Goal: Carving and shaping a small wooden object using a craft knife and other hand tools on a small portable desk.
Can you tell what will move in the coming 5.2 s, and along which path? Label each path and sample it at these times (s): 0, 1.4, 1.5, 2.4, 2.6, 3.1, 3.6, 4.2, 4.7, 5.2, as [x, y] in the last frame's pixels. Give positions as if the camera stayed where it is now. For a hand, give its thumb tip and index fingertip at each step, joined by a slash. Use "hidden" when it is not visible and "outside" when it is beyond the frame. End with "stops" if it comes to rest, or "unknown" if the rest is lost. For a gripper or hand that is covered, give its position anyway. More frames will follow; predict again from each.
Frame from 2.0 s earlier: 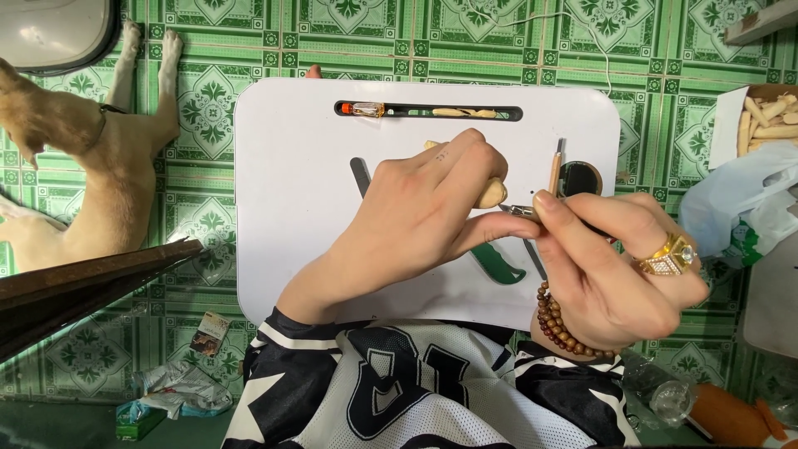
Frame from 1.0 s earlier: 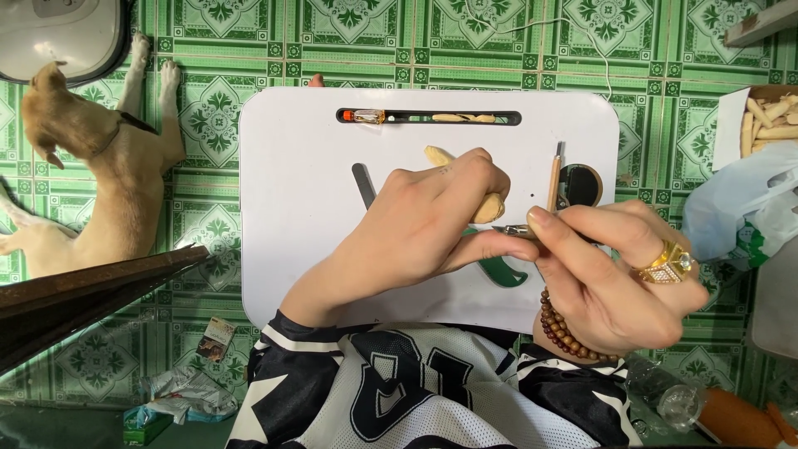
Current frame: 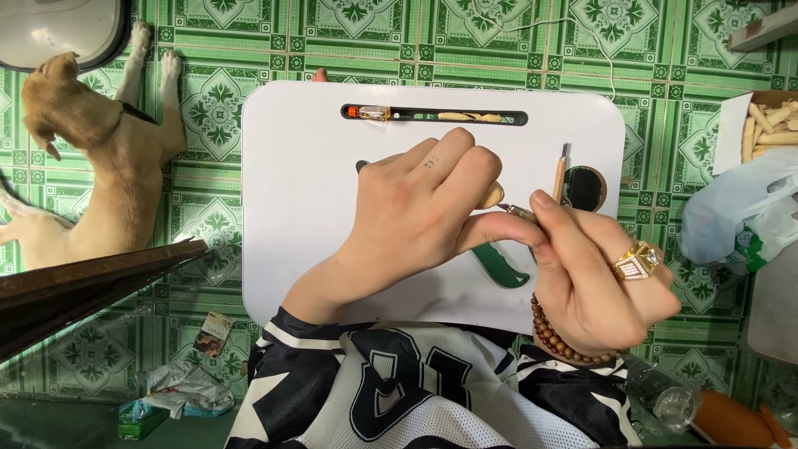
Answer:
small pale wooden piece: [491, 195] [490, 197] [489, 196] [442, 202] [437, 209] [450, 203] [447, 202] [461, 195] [496, 203] [493, 214]
craft knife with metal collar: [532, 218] [526, 218] [525, 217] [550, 196] [548, 188] [538, 191] [542, 193] [557, 206] [544, 213] [540, 219]
left hand: [539, 238]/[469, 191] [527, 238]/[475, 195] [526, 235]/[473, 195] [462, 202]/[446, 199] [462, 206]/[439, 206] [490, 203]/[458, 200] [486, 180]/[462, 185] [479, 194]/[465, 170] [506, 206]/[502, 188] [516, 223]/[495, 203]
right hand: [538, 230]/[546, 198] [536, 237]/[542, 199] [532, 234]/[542, 198] [544, 190]/[550, 166] [540, 187]/[546, 162] [532, 187]/[536, 168] [544, 188]/[545, 170] [554, 209]/[563, 179] [550, 219]/[554, 188] [547, 225]/[554, 192]

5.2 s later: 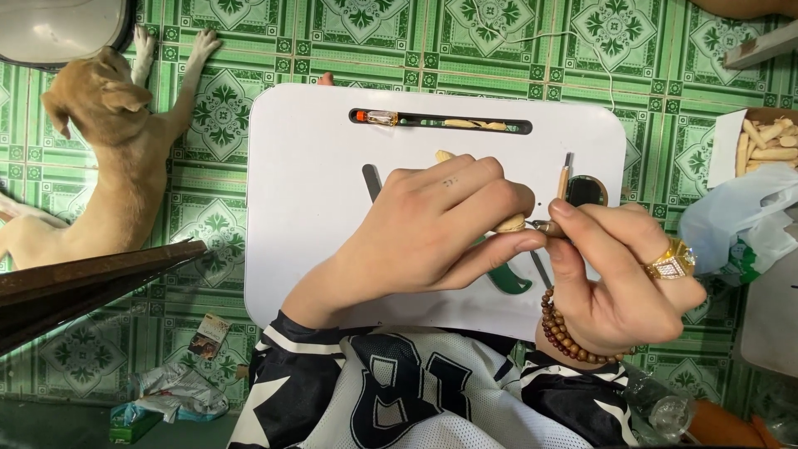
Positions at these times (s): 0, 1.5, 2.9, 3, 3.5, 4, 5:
small pale wooden piece: [510, 223] [494, 180] [474, 221] [474, 221] [476, 215] [483, 205] [491, 195]
craft knife with metal collar: [554, 229] [570, 217] [529, 224] [530, 224] [529, 220] [535, 215] [531, 207]
left hand: [535, 234]/[511, 213] [482, 186]/[535, 158] [513, 255]/[465, 211] [514, 255]/[462, 211] [516, 243]/[460, 203] [520, 232]/[461, 191] [524, 223]/[468, 186]
right hand: [562, 235]/[567, 203] [565, 210]/[586, 193] [516, 242]/[526, 190] [513, 243]/[527, 190] [526, 238]/[534, 189] [541, 220]/[551, 185] [535, 222]/[550, 181]

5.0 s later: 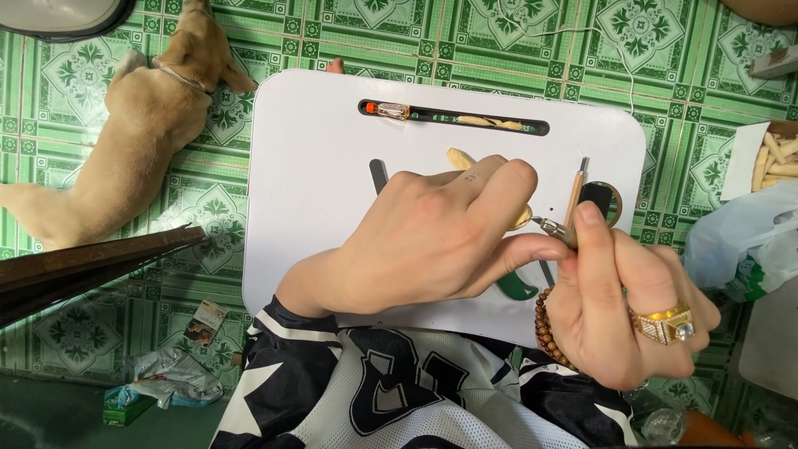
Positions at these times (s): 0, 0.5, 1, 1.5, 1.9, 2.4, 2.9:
small pale wooden piece: [521, 217] [525, 208] [532, 216] [528, 224] [523, 236] [526, 239] [523, 227]
craft knife with metal collar: [564, 233] [566, 228] [571, 229] [578, 238] [575, 247] [571, 248] [572, 240]
left hand: [557, 252]/[495, 204] [557, 245]/[500, 200] [559, 243]/[513, 202] [564, 251]/[519, 211] [562, 263]/[518, 219] [563, 272]/[515, 221] [558, 258]/[509, 214]
right hand: [569, 251]/[587, 206] [571, 240]/[590, 202] [580, 245]/[604, 206] [588, 249]/[600, 207] [580, 253]/[593, 212] [597, 236]/[590, 216] [584, 251]/[594, 216]

